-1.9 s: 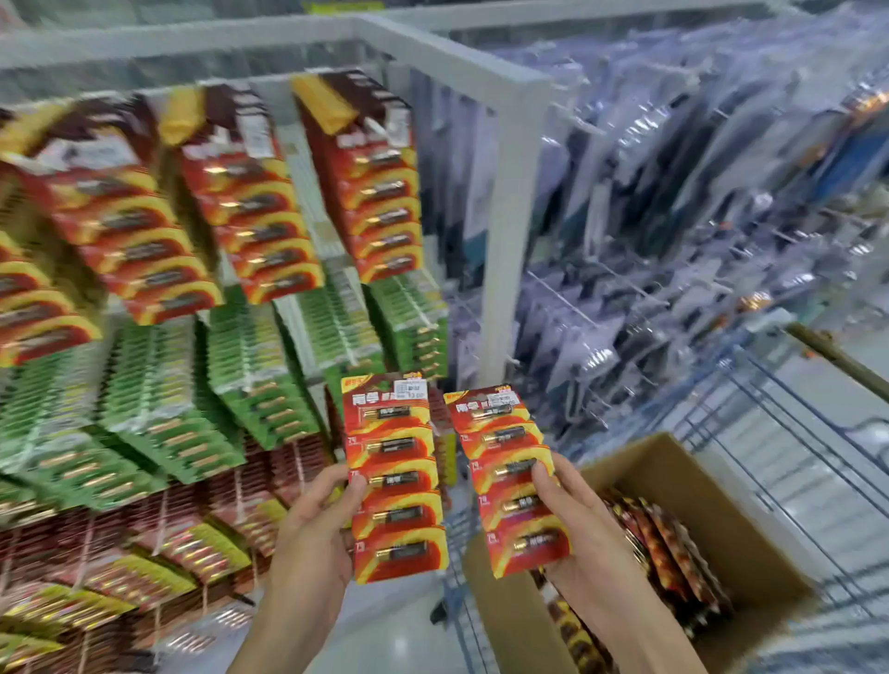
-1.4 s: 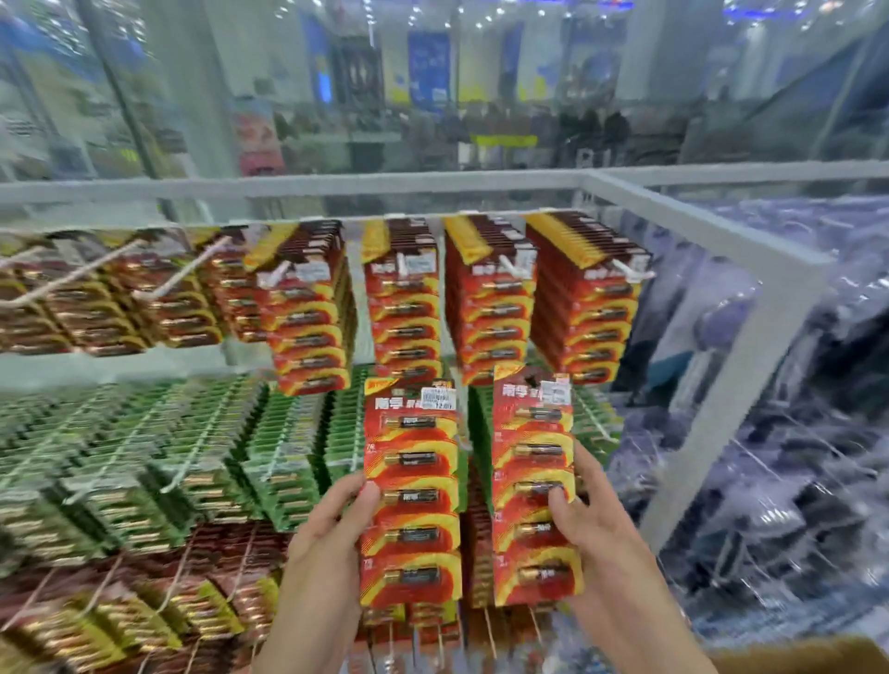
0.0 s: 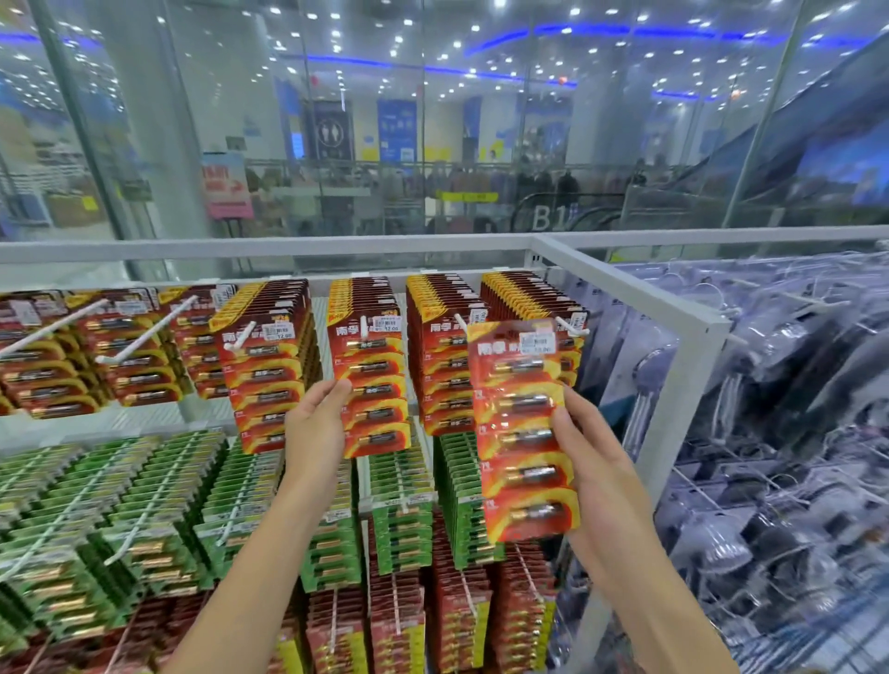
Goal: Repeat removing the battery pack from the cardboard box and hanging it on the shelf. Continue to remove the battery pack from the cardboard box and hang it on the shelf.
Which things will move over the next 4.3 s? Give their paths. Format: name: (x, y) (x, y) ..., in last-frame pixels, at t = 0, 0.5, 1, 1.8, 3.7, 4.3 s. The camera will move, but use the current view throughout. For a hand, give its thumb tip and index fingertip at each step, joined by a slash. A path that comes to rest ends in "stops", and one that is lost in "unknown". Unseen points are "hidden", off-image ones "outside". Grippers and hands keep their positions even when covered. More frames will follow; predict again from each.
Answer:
red and yellow battery pack: (524, 431) (487, 426) (489, 419) (455, 374) stops
left hand: (348, 380)/(357, 376) (341, 373)/(347, 377) (338, 385)/(340, 379) (339, 443)/(344, 434) outside outside
right hand: (552, 410)/(539, 384) (514, 405)/(508, 383) (517, 394)/(510, 378) (509, 411)/(495, 417) outside outside

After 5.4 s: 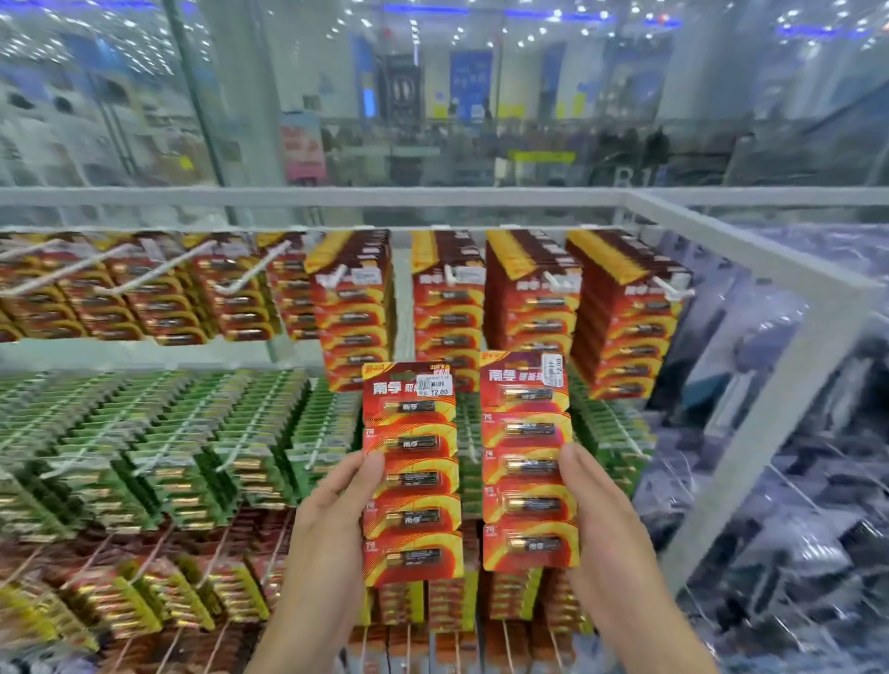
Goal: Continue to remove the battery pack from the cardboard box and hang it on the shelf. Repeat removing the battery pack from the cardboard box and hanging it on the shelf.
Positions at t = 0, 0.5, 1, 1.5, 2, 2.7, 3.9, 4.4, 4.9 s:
red and yellow battery pack: (413, 474) (373, 401) (344, 347) (356, 336) stops
red and yellow battery pack: (529, 460) (543, 454) (556, 449) (686, 381) (681, 378) (652, 328) stops

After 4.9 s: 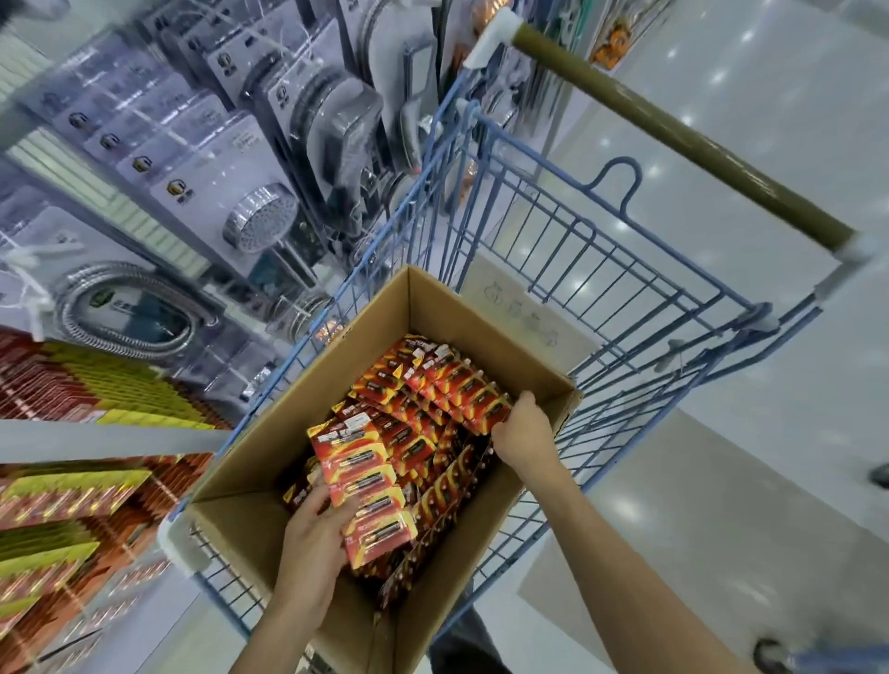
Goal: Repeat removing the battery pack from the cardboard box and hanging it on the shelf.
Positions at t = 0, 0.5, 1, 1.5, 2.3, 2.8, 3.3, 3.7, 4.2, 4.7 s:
red and yellow battery pack: (363, 488) (300, 522) (231, 544) outside hidden hidden hidden hidden hidden hidden
red and yellow battery pack: (465, 391) (455, 390) (369, 443) outside hidden hidden hidden hidden hidden hidden
left hand: (359, 497)/(359, 477) (293, 536)/(294, 513) (215, 565)/(215, 531) outside unknown
right hand: (501, 423)/(511, 405) (500, 412)/(498, 409) (370, 382)/(369, 393) outside unknown

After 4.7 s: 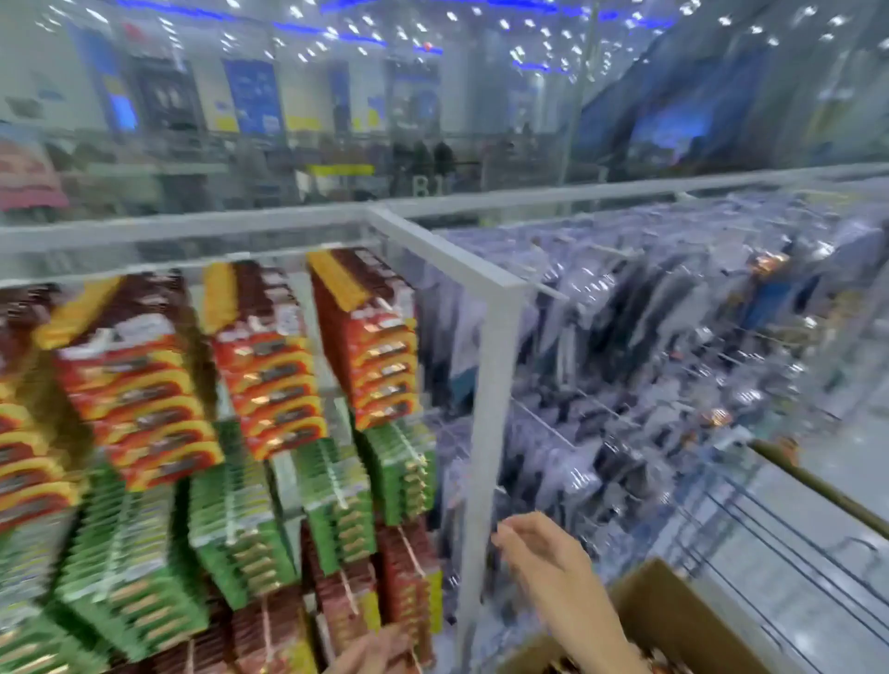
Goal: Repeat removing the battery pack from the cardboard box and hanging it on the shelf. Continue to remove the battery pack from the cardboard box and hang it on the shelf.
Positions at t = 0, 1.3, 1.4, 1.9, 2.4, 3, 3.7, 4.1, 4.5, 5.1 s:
red and yellow battery pack: hidden outside outside outside outside outside (419, 640) (177, 653) outside outside
left hand: (399, 653)/(393, 642) outside outside outside outside outside outside outside outside outside
right hand: (506, 539)/(504, 549) outside outside outside unknown

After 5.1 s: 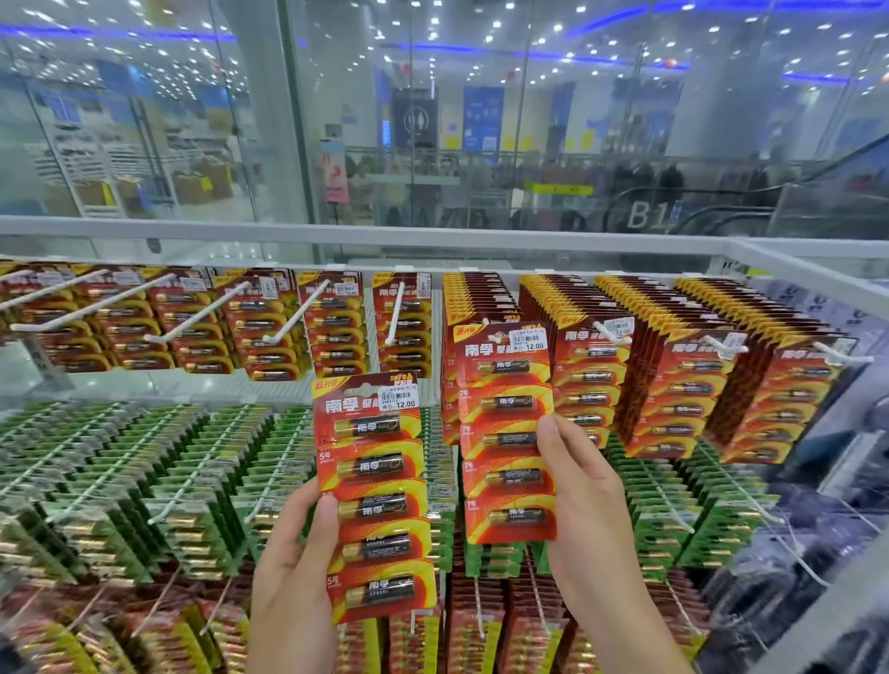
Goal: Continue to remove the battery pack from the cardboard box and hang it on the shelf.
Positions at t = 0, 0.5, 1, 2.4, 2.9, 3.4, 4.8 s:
red and yellow battery pack: (374, 496) (370, 485) (384, 429) (400, 339) (404, 330) stops
red and yellow battery pack: (506, 432) (498, 438) (492, 417) (490, 401) (481, 387) stops
left hand: (334, 501)/(352, 479) (332, 488)/(347, 462) (342, 427)/(364, 410) (375, 337)/(389, 344) (363, 365)/(366, 361) (547, 614)/(571, 611) outside
right hand: (544, 419)/(523, 405) (542, 416)/(525, 399) (526, 407)/(511, 402) (515, 396)/(488, 413) (535, 445)/(526, 438) outside outside

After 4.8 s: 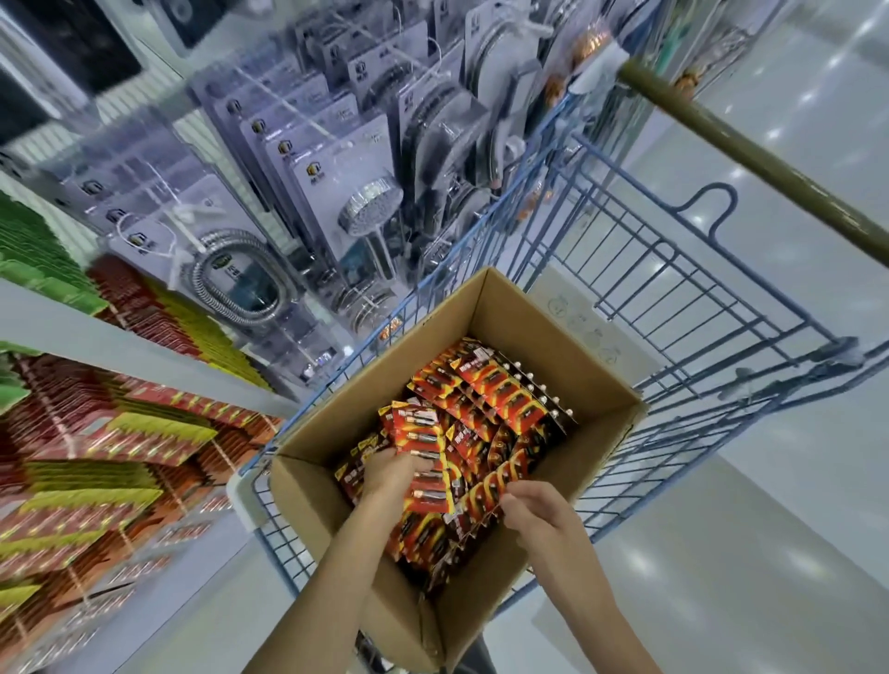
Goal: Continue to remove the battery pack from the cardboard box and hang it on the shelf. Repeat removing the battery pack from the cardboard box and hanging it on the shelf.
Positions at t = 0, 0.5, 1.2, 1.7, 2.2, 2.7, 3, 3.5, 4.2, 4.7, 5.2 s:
red and yellow battery pack: (420, 459) (363, 518) (357, 523) (352, 526) outside outside hidden hidden hidden hidden hidden
red and yellow battery pack: (500, 391) (502, 389) (495, 385) (467, 411) (375, 450) outside outside hidden hidden hidden hidden
left hand: (434, 464)/(419, 451) (391, 538)/(366, 495) unknown
right hand: (504, 492)/(501, 488) (510, 427)/(519, 431) (538, 403)/(533, 404) (482, 437)/(495, 423) (424, 504)/(437, 437) outside unknown

